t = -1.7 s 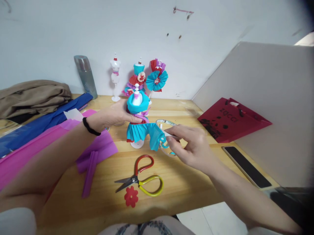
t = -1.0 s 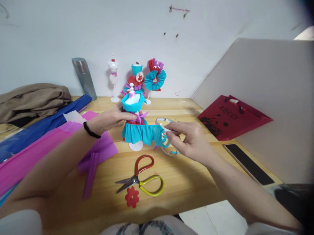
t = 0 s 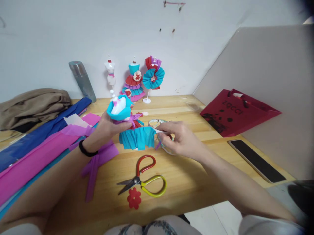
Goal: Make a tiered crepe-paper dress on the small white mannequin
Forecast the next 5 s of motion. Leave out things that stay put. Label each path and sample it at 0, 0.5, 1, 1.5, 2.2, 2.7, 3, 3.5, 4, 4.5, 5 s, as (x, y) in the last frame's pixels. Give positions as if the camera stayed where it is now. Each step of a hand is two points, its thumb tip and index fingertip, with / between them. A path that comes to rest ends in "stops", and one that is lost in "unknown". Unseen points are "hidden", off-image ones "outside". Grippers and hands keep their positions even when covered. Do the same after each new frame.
small white mannequin in teal, purple and red paper dress: (126, 121) (130, 116) (132, 116) (133, 117) (135, 119) (137, 119) (137, 120) (139, 119) (141, 121) stops
pleated teal crepe-paper strip: (137, 138) (139, 131) (137, 131) (135, 131) (135, 133) (135, 134) (136, 135) (134, 134) (139, 135) (143, 137) (144, 137)
thin white tape roll: (156, 125) (160, 120) (154, 118) (151, 119) (152, 114) (152, 118) hidden hidden hidden hidden hidden
left hand: (135, 122)/(133, 108) (136, 114)/(133, 107) (137, 114)/(138, 111) (137, 114)/(140, 108) (138, 119)/(141, 108) (139, 121)/(145, 107) (138, 120)/(143, 110) (144, 119)/(147, 110) (147, 121)/(149, 110) (150, 130)/(149, 113) (148, 132)/(152, 116)
right hand: (160, 134)/(158, 141) (163, 129)/(165, 135) (160, 125)/(165, 129) (154, 123)/(157, 127) (153, 119)/(152, 123) (152, 119)/(151, 120) (147, 125)/(147, 123) (136, 130)/(149, 132) (149, 121)/(152, 128) (150, 121)/(156, 128) (146, 120)/(156, 124)

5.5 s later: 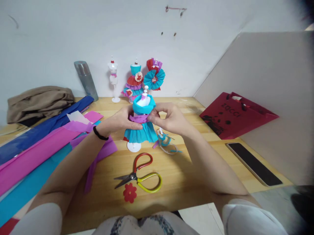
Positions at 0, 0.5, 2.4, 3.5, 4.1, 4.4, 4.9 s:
small white mannequin in teal, purple and red paper dress: (140, 119) (139, 117) (130, 118) stops
pleated teal crepe-paper strip: (141, 134) (140, 133) (132, 133) (131, 132) (132, 133) (134, 133) (132, 135)
thin white tape roll: hidden hidden (149, 127) (140, 140) (145, 141) stops
left hand: (145, 128)/(149, 115) (143, 127)/(148, 113) (128, 120)/(142, 113) (127, 119)/(139, 110) (131, 121)/(136, 114) (132, 122)/(136, 115) (130, 121)/(138, 116)
right hand: (148, 118)/(155, 121) (145, 112)/(151, 117) (147, 136)/(153, 135) (144, 126)/(145, 128) (144, 119)/(143, 125) (145, 118)/(145, 122) (146, 116)/(150, 120)

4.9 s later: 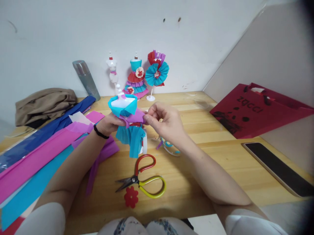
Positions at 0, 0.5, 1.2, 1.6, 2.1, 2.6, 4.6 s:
small white mannequin in teal, purple and red paper dress: (128, 121) (127, 119) (127, 118) (127, 118) (126, 111) (123, 111) (132, 89)
pleated teal crepe-paper strip: (131, 137) (131, 134) (136, 136) (136, 133) (132, 126) (126, 124) (118, 96)
thin white tape roll: (144, 144) (146, 132) (157, 131) (158, 126) (157, 128) (155, 128) (132, 117)
left hand: (127, 123)/(137, 116) (128, 122)/(144, 111) (129, 121)/(138, 112) (128, 122)/(137, 107) (128, 113)/(134, 100) (131, 109)/(130, 105) (143, 97)/(137, 92)
right hand: (145, 116)/(150, 121) (145, 141)/(157, 144) (156, 136)/(165, 144) (157, 128)/(173, 135) (151, 128)/(168, 133) (148, 126)/(155, 130) unknown

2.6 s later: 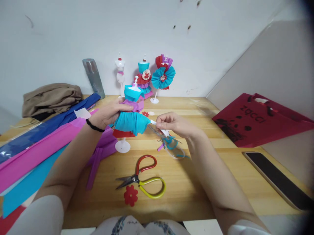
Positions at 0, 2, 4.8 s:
small white mannequin in teal, purple and red paper dress: (130, 110) (141, 89) (150, 81)
pleated teal crepe-paper strip: (132, 122) (127, 94) (122, 90)
scissors with red and yellow handles: (139, 179) hidden (175, 110)
thin white tape roll: (159, 129) (139, 116) (141, 136)
left hand: (138, 108)/(137, 104) (152, 97)/(144, 92) (159, 95)/(168, 96)

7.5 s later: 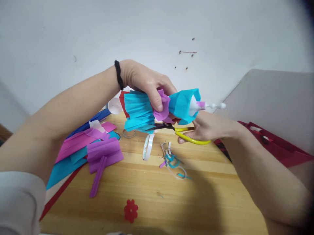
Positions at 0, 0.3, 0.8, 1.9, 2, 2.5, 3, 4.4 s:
small white mannequin in teal, purple and red paper dress: (157, 106) (157, 106) (155, 102) (147, 100) (148, 98) (143, 107) (139, 115) (139, 114)
pleated teal crepe-paper strip: (139, 112) (139, 111) (138, 109) (133, 108) (135, 107) (133, 116) (137, 120) (144, 119)
scissors with red and yellow handles: (176, 129) (174, 129) hidden (171, 136) (169, 133) (177, 145) (154, 167) (152, 159)
thin white tape roll: (148, 146) (148, 142) (151, 141) (142, 139) (145, 136) (149, 146) (146, 144) (142, 139)
left hand: (166, 113)/(170, 114) (163, 114)/(170, 115) (160, 109)/(168, 110) (152, 105)/(155, 105) (153, 104)/(158, 103) (147, 112)/(154, 110) (150, 113)/(149, 113) (151, 115)/(147, 113)

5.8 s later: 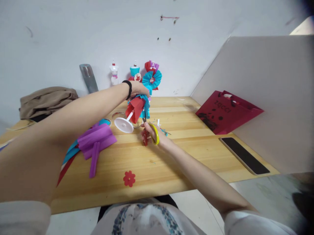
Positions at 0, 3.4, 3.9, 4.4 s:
right hand: (141, 121)/(139, 128) (141, 125)/(148, 129) stops

